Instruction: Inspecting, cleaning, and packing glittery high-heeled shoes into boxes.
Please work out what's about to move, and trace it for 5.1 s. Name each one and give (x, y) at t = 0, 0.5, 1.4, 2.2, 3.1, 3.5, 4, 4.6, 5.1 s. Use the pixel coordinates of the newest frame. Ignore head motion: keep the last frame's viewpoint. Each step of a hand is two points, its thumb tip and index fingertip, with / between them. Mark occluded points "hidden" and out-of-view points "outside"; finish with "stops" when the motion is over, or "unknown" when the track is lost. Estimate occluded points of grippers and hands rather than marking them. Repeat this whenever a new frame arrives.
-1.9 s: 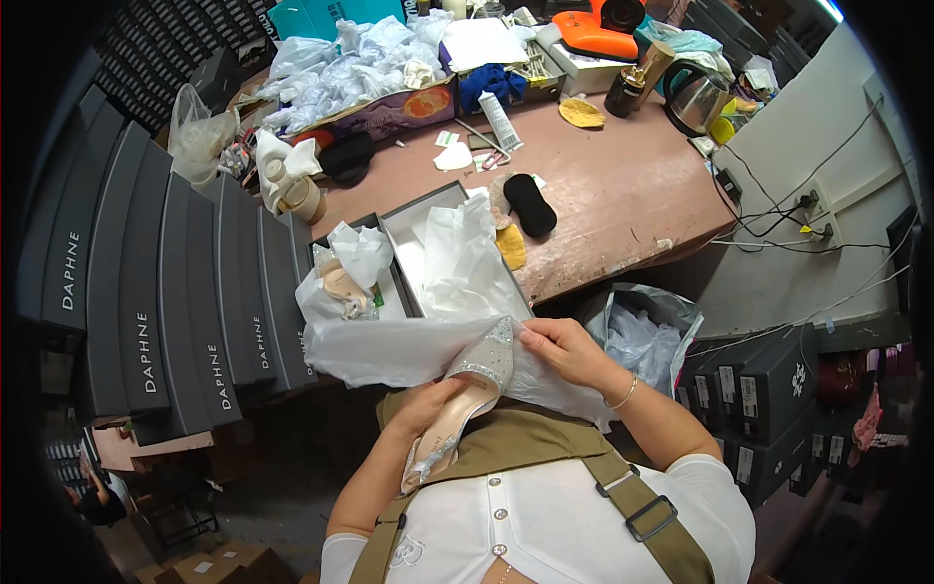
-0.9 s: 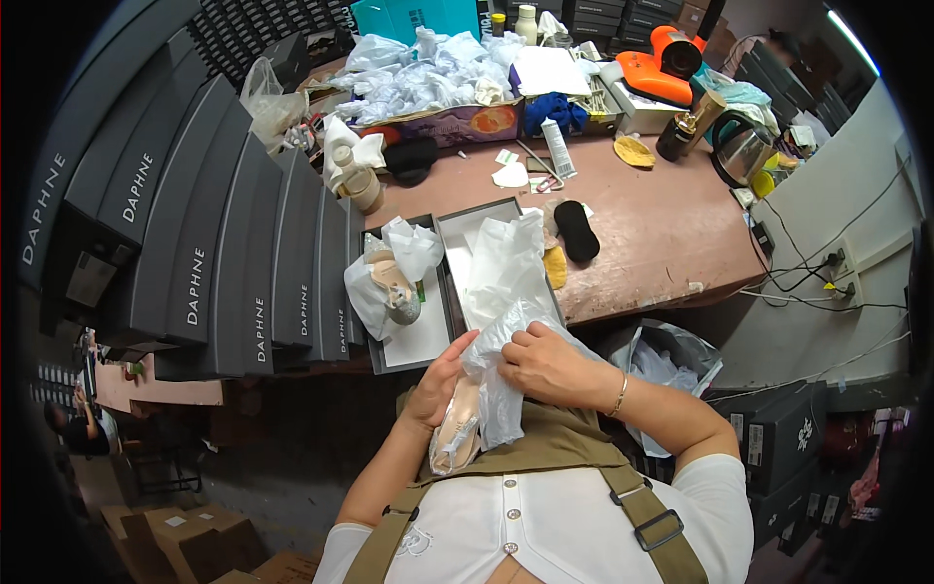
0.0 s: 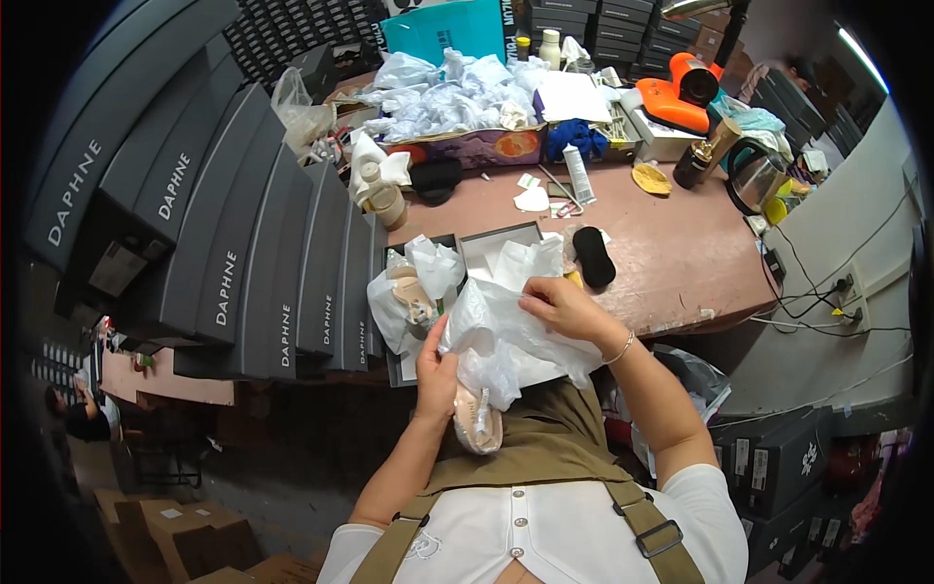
glittery silver high-heeled shoe: (476, 394) (506, 403) (502, 413) (497, 403) (517, 397) (516, 397) (499, 388) (517, 375) (654, 280)
thin white wrapping sheet: (499, 336) (503, 343) (488, 359) (479, 337) (506, 331) (509, 330) (517, 334) (533, 319) (667, 241)
left hand: (457, 355)/(450, 316) (483, 358)/(470, 327) (479, 368)/(467, 326) (478, 360)/(468, 325) (504, 348)/(488, 308) (503, 354)/(494, 307) (507, 347)/(512, 305) (513, 337)/(525, 289) (573, 339)/(566, 296)
right hand: (521, 302)/(528, 305) (486, 418)/(479, 398) (491, 378)/(494, 368) (500, 383)/(492, 373) (535, 362)/(528, 318) (533, 358)/(528, 335) (548, 326)/(545, 293) (527, 363)/(542, 324) (658, 271)/(646, 272)

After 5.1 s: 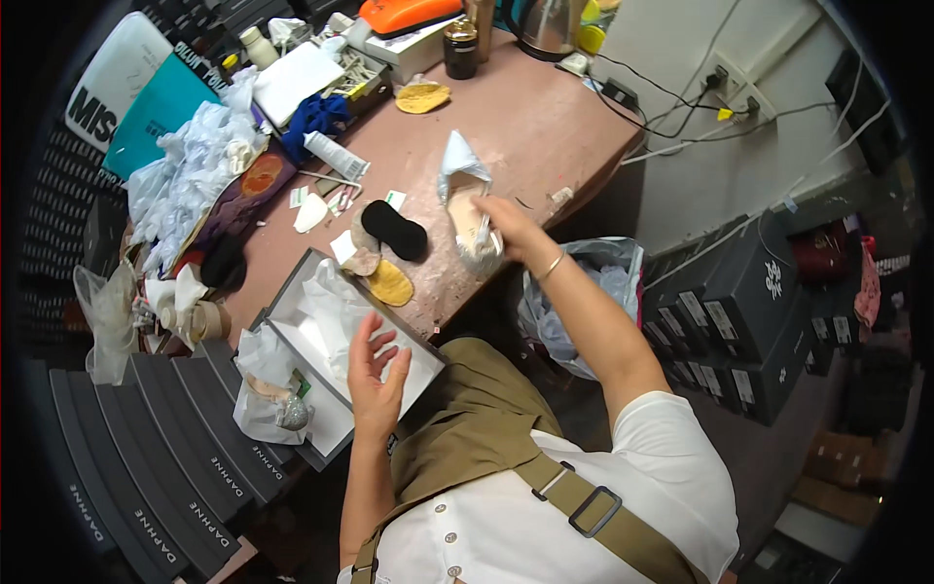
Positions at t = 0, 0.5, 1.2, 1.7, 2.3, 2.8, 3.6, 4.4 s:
thin white wrapping sheet: hidden (582, 292) (533, 351) (399, 407) (372, 397) (342, 379) (393, 371) (374, 423)
left hand: (407, 353)/(373, 314) (433, 368)/(421, 342) (473, 404)/(458, 340) (343, 445)/(344, 441) (288, 477)/(274, 473) (307, 387)/(319, 361) (359, 455)/(357, 448) (335, 468)/(323, 454)
right hand: (470, 198)/(459, 206) (569, 295)/(578, 288) (543, 334)/(538, 330) (451, 344)/(444, 332) (500, 256)/(496, 245) (423, 465)/(420, 459) (400, 351)/(390, 327) (414, 377)/(409, 355)

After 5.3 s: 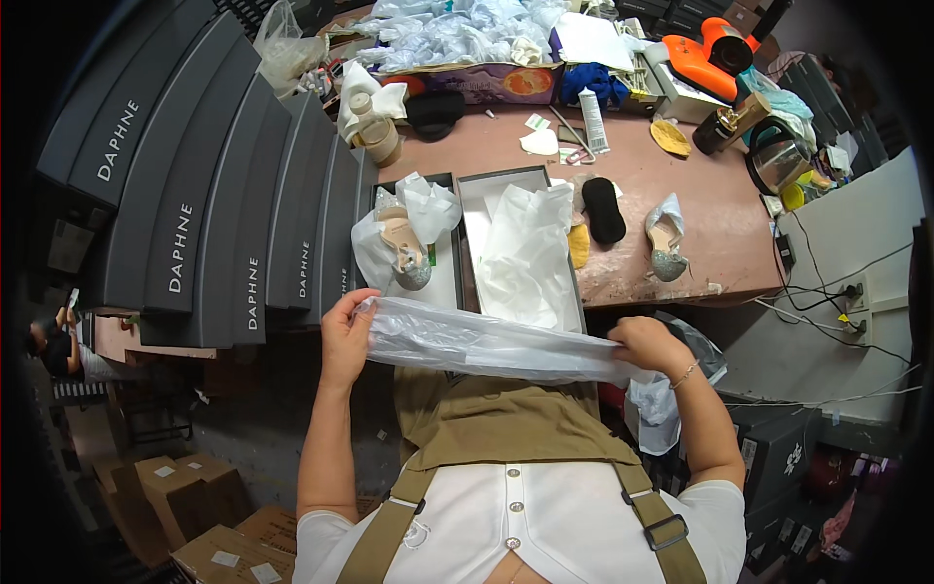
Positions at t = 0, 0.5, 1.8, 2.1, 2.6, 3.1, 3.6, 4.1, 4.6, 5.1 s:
glittery silver high-heeled shoe: (403, 248) (403, 248) (486, 417) (488, 416) (486, 405) (474, 397) (480, 406) (453, 401) (475, 402) (471, 400)
thin white wrapping sheet: (493, 346) (485, 352) (472, 299) (465, 312) (447, 313) (442, 304) (439, 356) (503, 353) (531, 337) (521, 319)
left hand: (372, 301)/(378, 295) (369, 333)/(384, 294) (493, 379)/(512, 354) (487, 351)/(490, 336) (474, 354)/(467, 331) (480, 381)/(482, 346) (477, 391)/(479, 355) (483, 346)/(483, 301) (471, 345)/(480, 312) (474, 335)/(470, 304)
right hand: (618, 353)/(616, 346) (543, 341)/(546, 335) (536, 323)/(532, 310) (523, 345)/(520, 330) (533, 336)/(522, 324) (533, 339)/(521, 321) (542, 344)/(523, 326) (516, 326)/(489, 307) (530, 369)/(530, 367) (511, 388)/(483, 363)

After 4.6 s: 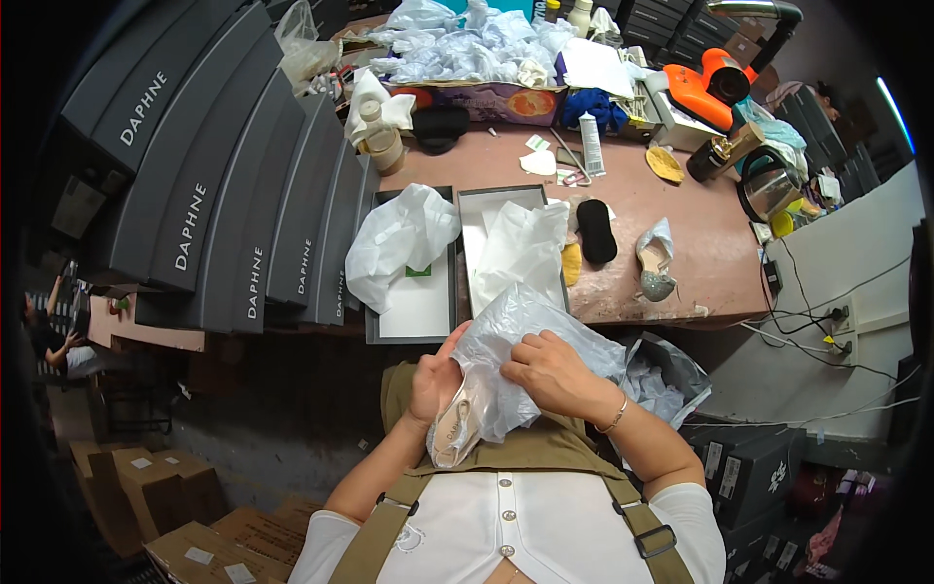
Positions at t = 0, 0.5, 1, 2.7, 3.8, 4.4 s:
glittery silver high-heeled shoe: (464, 409) (456, 408) (448, 390) (472, 377) (486, 373) (480, 374)
thin white wrapping sheet: (522, 347) (516, 330) (498, 322) (457, 306) (470, 299) (486, 301)
left hand: (463, 352)/(473, 322) (466, 343)/(463, 314) (454, 337)/(449, 299) (458, 335)/(427, 289) (467, 330)/(454, 281) (476, 328)/(463, 285)
right hand: (520, 379)/(520, 377) (501, 396)/(475, 370) (530, 300)/(538, 302) (480, 329)/(475, 291) (499, 331)/(501, 292) (511, 333)/(504, 295)

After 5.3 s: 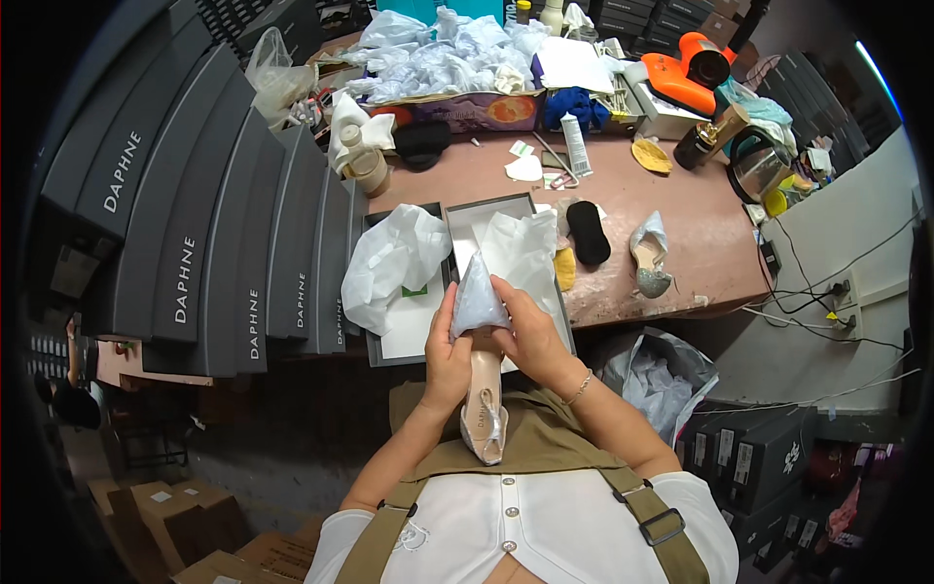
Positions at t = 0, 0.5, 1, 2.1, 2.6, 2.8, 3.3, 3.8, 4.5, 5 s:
glittery silver high-heeled shoe: (651, 255) (651, 255) (651, 255) (426, 301) (461, 334) (432, 320) (396, 247) stops
glittery silver high-heeled shoe: (483, 374) (468, 343) (766, 313) (503, 247) (503, 247) (503, 247) (503, 247) (480, 249) (427, 364) (497, 325)
thin white wrapping sheet: (651, 228) (651, 228) (651, 228) (442, 363) (467, 379) (448, 383) hidden hidden hidden hidden
thin white wrapping sheet: (477, 299) (440, 275) (737, 296) (508, 337) (508, 337) (508, 337) (508, 337) (499, 308) (435, 425) (530, 345)
black oval sponge: (588, 232) (588, 232) (588, 232) (582, 219) (461, 289) (499, 288) (552, 297) (551, 300) (479, 335) (592, 199)
left hand: (463, 333)/(452, 285) (454, 315)/(474, 308) (616, 265)/(647, 253) (422, 287)/(437, 291) (472, 333)/(476, 314) (448, 328)/(446, 312) (450, 278)/(439, 271) (447, 261)/(453, 239) (447, 376)/(473, 363) (476, 371)/(491, 347)
right hand: (499, 330)/(497, 277) (534, 338)/(519, 292) (720, 338)/(734, 321) (573, 223)/(587, 215) (494, 315)/(464, 296) (526, 317)/(503, 281) (560, 316)/(551, 283) (555, 320)/(553, 293) (507, 352)/(479, 334) (590, 218)/(593, 193)

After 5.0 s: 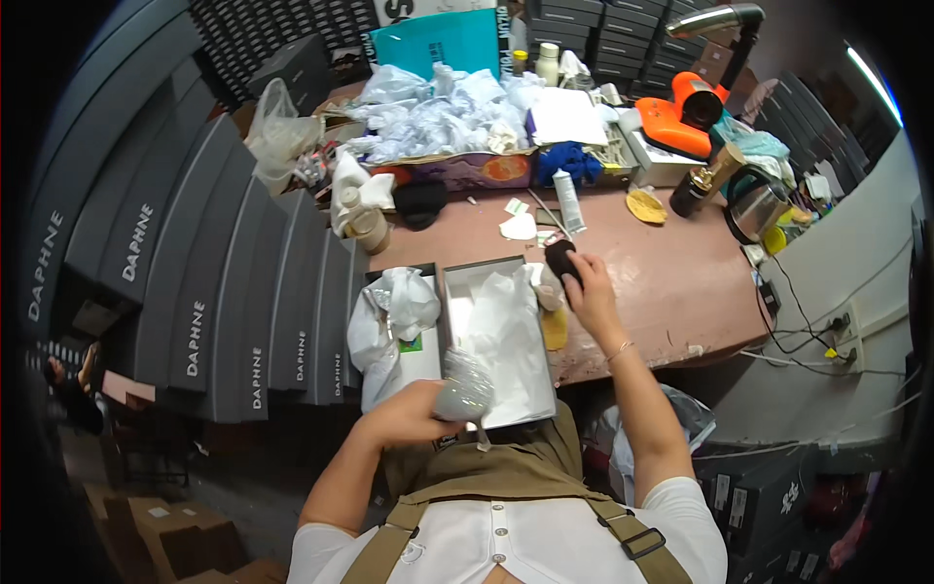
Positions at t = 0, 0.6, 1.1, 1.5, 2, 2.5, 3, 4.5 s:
glittery silver high-heeled shoe: (391, 304) (391, 304) (391, 304) (391, 304) (391, 304) (391, 304) (391, 304) (507, 375)
glittery silver high-heeled shoe: (464, 394) (584, 378) (604, 364) (585, 440) (544, 396) (558, 407) hidden hidden
thin white wrapping sheet: (503, 407) (590, 322) (613, 310) (564, 345) hidden hidden hidden hidden
black oval sponge: (563, 264) (567, 292) stops
white fabric shoe bag: (505, 336) (499, 341) (484, 275) (543, 248) (541, 306) (548, 319) (620, 335) (593, 298)
left hand: (457, 429)/(471, 407) (466, 297)/(476, 263) (412, 196)/(428, 195) (489, 269)/(487, 249) (513, 340)/(524, 325) (530, 398)/(547, 373) (560, 484)/(599, 459) (396, 328)/(393, 295)
right hand: (568, 278)/(571, 252) (602, 439)/(582, 387) (611, 425)/(594, 377) (636, 469)/(573, 410) (594, 385)/(549, 383) (588, 405)/(546, 371) (616, 342)/(607, 324) (585, 384)/(530, 381)

